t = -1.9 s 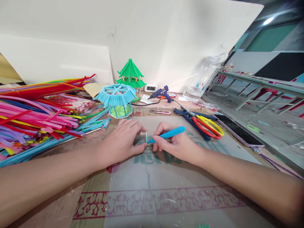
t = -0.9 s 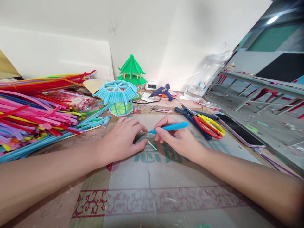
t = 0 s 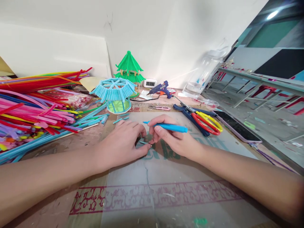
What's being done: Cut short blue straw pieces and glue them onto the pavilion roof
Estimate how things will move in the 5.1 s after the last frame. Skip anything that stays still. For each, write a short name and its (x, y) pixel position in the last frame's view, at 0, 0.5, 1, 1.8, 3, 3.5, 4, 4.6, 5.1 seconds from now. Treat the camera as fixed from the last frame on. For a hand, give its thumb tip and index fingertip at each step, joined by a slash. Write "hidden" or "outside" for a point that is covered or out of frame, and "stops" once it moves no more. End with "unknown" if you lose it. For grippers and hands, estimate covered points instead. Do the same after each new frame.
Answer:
short light blue straw piece: (145, 143) (149, 138) (145, 135) stops
left hand: (148, 145)/(143, 140) (146, 140)/(141, 136) (149, 143)/(147, 134) (146, 142)/(144, 133) stops
right hand: (154, 128)/(149, 127) (156, 125)/(151, 124) (153, 128)/(148, 127) (153, 127)/(161, 127) (151, 128)/(159, 128) stops

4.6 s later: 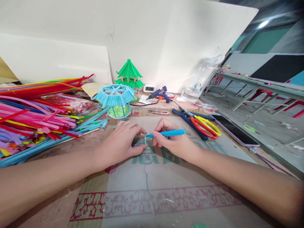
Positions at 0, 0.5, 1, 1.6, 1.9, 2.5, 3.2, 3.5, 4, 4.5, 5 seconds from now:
blue marker pen: (166, 134) (166, 133) (166, 134) (166, 135) (166, 135) (164, 133) (173, 129) (168, 132) stops
right hand: (150, 134)/(158, 135) (150, 132)/(157, 134) (150, 134)/(157, 135) (150, 135)/(157, 136) (151, 133)/(156, 135) (149, 139)/(154, 135) (157, 126)/(154, 131) (150, 133)/(156, 134) stops

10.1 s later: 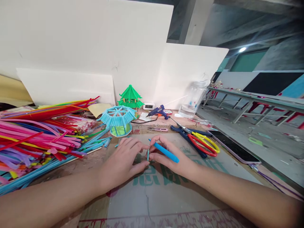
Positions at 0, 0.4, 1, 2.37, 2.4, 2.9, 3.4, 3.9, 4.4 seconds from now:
blue marker pen: (164, 151) (163, 151) (173, 146) (162, 154) (163, 154) (164, 151) stops
left hand: (146, 160)/(148, 152) (147, 162)/(148, 151) (146, 162)/(144, 152) stops
right hand: (151, 155)/(152, 147) (149, 157)/(151, 147) (161, 138)/(154, 146) (149, 155)/(154, 157) (149, 155)/(153, 157) (150, 152)/(155, 154) (151, 148)/(154, 150) (151, 149)/(154, 151) (150, 150)/(154, 152)

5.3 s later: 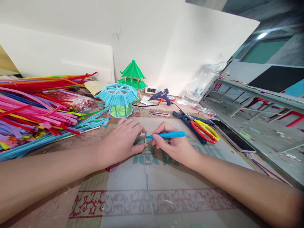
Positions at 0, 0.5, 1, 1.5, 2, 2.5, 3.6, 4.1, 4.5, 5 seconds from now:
blue marker pen: (167, 136) (166, 136) (166, 133) (165, 132) (171, 128) (167, 133) (165, 135) (166, 134) (165, 133) (166, 129)
left hand: (144, 145)/(143, 136) (144, 144)/(143, 135) (146, 144)/(146, 135) (148, 146)/(149, 136) (144, 143)/(144, 134) stops
right hand: (152, 135)/(156, 138) (151, 137)/(154, 139) (152, 135)/(151, 131) (151, 139)/(153, 129) (157, 130)/(154, 130) (152, 134)/(159, 135) (150, 135)/(158, 136) (151, 134)/(157, 135) (151, 132)/(156, 135) (153, 129)/(154, 131)

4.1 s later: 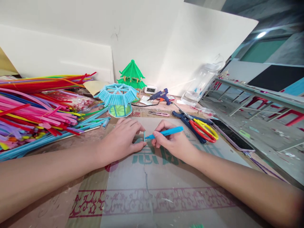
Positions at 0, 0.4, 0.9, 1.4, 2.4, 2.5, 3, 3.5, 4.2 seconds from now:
blue marker pen: (165, 133) (165, 132) (165, 129) (166, 129) (165, 129) (165, 129) (165, 129) (167, 128) (170, 127)
right hand: (150, 134)/(157, 134) (150, 132)/(155, 134) (152, 128)/(154, 130) (153, 127)/(155, 130) (153, 129)/(154, 131) (152, 128)/(154, 131) (152, 128)/(155, 132) (154, 127)/(155, 130) (157, 126)/(155, 126)

